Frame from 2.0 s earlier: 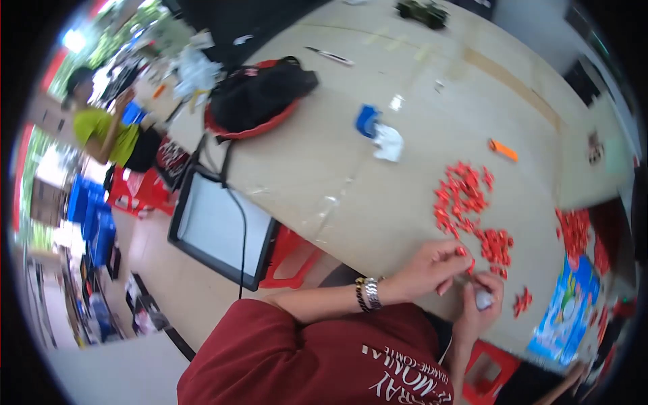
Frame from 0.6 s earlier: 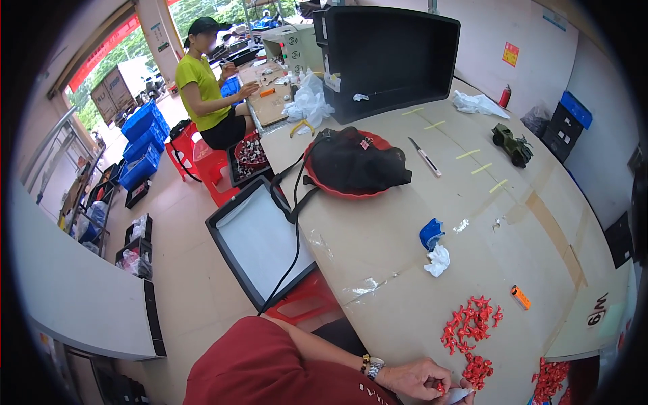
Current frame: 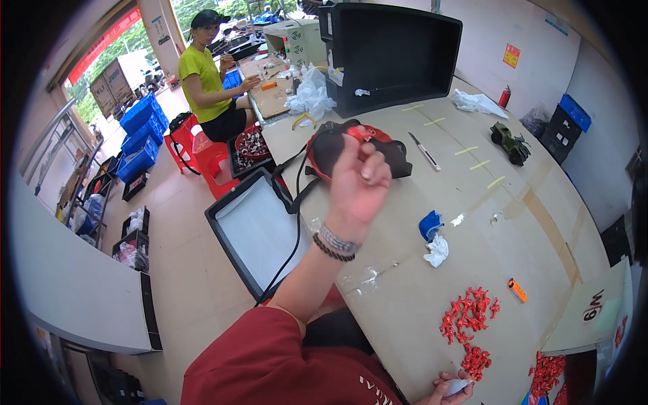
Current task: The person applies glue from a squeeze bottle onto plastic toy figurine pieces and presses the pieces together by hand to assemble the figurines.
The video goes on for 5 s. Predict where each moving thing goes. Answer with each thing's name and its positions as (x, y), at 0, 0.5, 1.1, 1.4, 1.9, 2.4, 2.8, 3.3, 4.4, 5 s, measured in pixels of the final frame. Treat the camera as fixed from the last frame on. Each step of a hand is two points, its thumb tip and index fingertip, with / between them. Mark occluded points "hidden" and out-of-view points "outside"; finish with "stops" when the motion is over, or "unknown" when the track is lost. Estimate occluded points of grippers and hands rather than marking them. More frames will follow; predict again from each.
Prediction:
red figurine body: (357, 134) (397, 176) (445, 318) (444, 316) (443, 318) (444, 318) (444, 318) (445, 318) (440, 277) (441, 370)
left hand: (350, 138)/(367, 143) (382, 173)/(394, 188) (443, 325)/(441, 329) (441, 324)/(438, 327) (440, 325)/(438, 329) (440, 325)/(439, 330) (441, 325)/(440, 330) (441, 325)/(439, 329) (433, 271)/(438, 280) (442, 373)/(435, 376)
right hand: (449, 381)/(470, 377) (449, 380)/(469, 375) (446, 381)/(468, 376) (446, 381)/(466, 377) (446, 381)/(465, 377) (445, 381)/(466, 377) (447, 382)/(466, 375) (447, 381)/(465, 376) (444, 382)/(466, 376) (442, 381)/(459, 386)

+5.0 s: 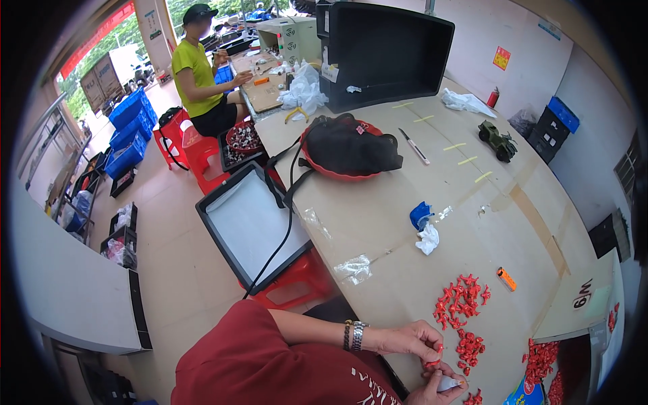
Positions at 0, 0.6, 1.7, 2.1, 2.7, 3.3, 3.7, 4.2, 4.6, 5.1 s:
white squeeze glue bottle: (448, 383) (440, 382) (470, 386) (468, 382) (458, 385) (465, 382) hidden hidden hidden hidden
red figurine body: (437, 354) (434, 358) (435, 389) (433, 396) (431, 391) (441, 336) hidden hidden hidden hidden
left hand: (439, 357)/(432, 361) (436, 361)/(426, 364) (428, 401)/(429, 390) outside/(429, 399) (427, 401)/(433, 396) (447, 330)/(446, 337) (472, 401)/(467, 403) (453, 388)/(445, 391) (437, 387)/(432, 385) (434, 390)/(429, 387)
right hand: (437, 369)/(454, 373) (432, 368)/(455, 371) (460, 378)/(475, 375) (460, 369)/(477, 365) (447, 358)/(467, 354) (459, 372)/(472, 372) (484, 393)/(494, 390) (491, 404)/(489, 404) (462, 375)/(471, 374) (460, 372)/(467, 374)

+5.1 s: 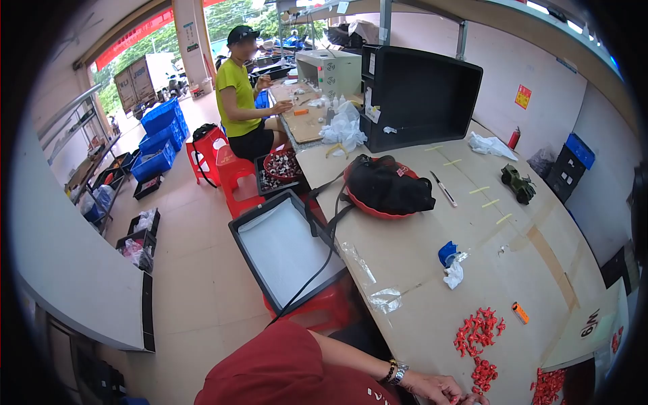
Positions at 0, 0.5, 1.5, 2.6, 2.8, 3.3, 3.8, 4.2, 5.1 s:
white squeeze glue bottle: hidden hidden hidden outside outside outside (481, 391) (472, 388) (467, 382)
red figurine body: hidden hidden hidden outside outside outside (464, 351) (457, 358) (457, 359)
left hand: outside outside outside outside outside outside (464, 342)/(467, 352) (457, 349)/(458, 360) (457, 352)/(460, 362)
right hand: (473, 397)/(479, 398) (473, 398)/(477, 403) (473, 398)/(478, 402) (474, 404)/outside (472, 404)/outside outside (470, 391)/(489, 386) (464, 393)/(480, 391) (462, 390)/(473, 386)

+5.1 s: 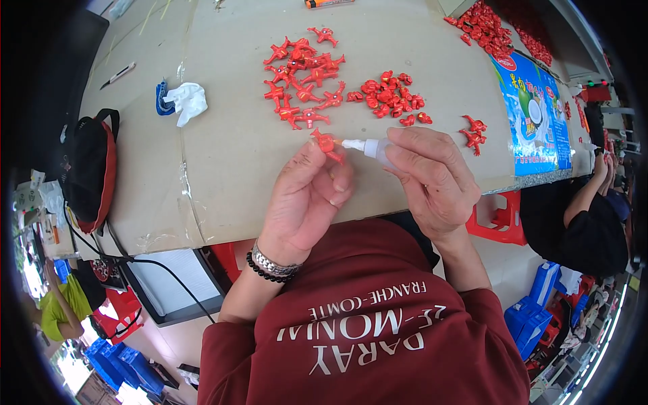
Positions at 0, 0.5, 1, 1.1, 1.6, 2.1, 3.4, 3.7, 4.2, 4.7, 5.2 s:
white squeeze glue bottle: (383, 150) (383, 150) (385, 150) (384, 150) (386, 151) hidden hidden hidden (383, 163) (470, 125) (443, 120)

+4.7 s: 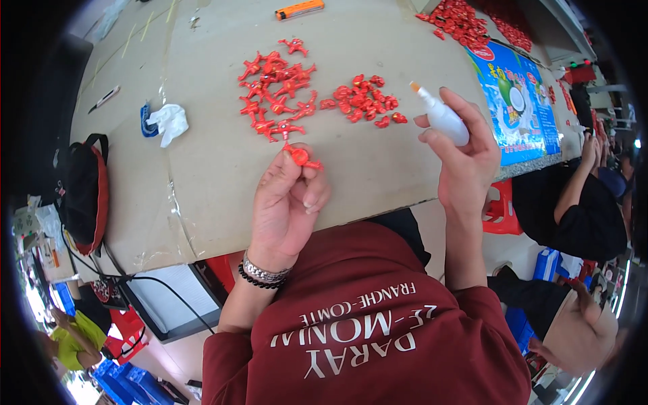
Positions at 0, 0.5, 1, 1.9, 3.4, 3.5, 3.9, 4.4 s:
white squeeze glue bottle: (444, 119) (420, 118) (421, 154) (392, 178) (380, 181) (380, 180) (391, 169) (399, 172)
red figurine body: (300, 157) (307, 163) (327, 157) (333, 166) hidden (334, 165) stops
red figurine head: (399, 118) (400, 118) (371, 145) (350, 168) (347, 168) (348, 167) (352, 165) (354, 166)
left hand: (282, 153)/(306, 151) (289, 156)/(314, 157) (317, 159)/(335, 159) (332, 170)/(337, 173) unknown
right hand: (429, 133)/(444, 92) (409, 123)/(412, 110) (378, 151)/(382, 140) (364, 172)/(364, 164) (360, 174)/(362, 168) (359, 173)/(362, 168) (351, 173)/(359, 159) (360, 170)/(363, 160)

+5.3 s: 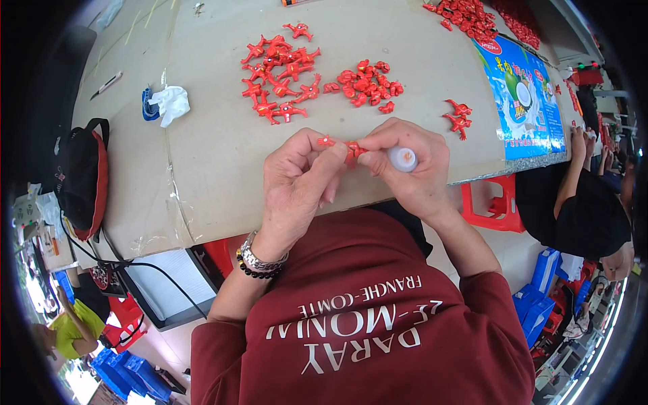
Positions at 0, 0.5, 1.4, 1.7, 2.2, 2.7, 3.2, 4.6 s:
white squeeze glue bottle: (404, 159) (406, 136) (405, 149) (408, 153) (409, 154) (408, 155) (408, 150) (445, 122)
red figurine body: (344, 150) (356, 153) (353, 150) (352, 150) (356, 151) (357, 149) (358, 146) (488, 115)
red figurine head: (358, 151) (367, 150) (367, 148) (366, 150) (368, 152) (369, 152) (371, 148) (479, 106)
red figurine body: (287, 110) (287, 110) (287, 110) (287, 110) (287, 110) (287, 110) (287, 110) (318, 98)
left hand: (338, 149)/(341, 152) (332, 161)/(347, 139) (339, 152)/(342, 152) (345, 155)/(346, 160) (348, 156)/(352, 157) (349, 156)/(354, 158) (351, 151)/(355, 155) (317, 106)/(307, 97)
right hand: (364, 158)/(366, 145) (367, 147)/(369, 147) (363, 156)/(365, 137) (362, 161)/(369, 146) (364, 158)/(373, 151) (366, 158)/(373, 152) (367, 154)/(374, 147) (421, 129)/(430, 95)

